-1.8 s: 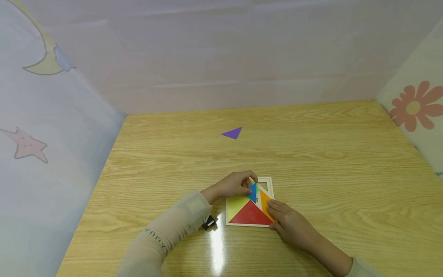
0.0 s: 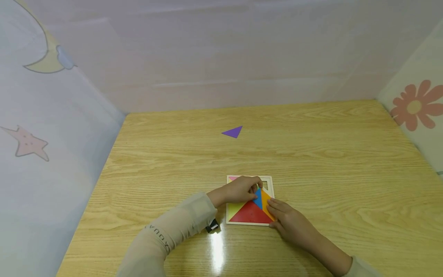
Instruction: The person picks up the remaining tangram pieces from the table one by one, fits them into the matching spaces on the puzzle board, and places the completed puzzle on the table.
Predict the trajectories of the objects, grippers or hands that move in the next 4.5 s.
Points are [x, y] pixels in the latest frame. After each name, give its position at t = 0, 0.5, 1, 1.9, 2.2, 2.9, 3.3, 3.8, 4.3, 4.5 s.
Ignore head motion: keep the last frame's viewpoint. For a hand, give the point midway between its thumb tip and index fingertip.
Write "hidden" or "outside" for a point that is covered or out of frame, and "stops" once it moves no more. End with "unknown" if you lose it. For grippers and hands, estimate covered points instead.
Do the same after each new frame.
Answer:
left hand: [265, 194] [265, 197] [265, 194] [265, 194] [264, 196] [261, 197] [252, 200] [245, 193] [240, 172] [237, 164]

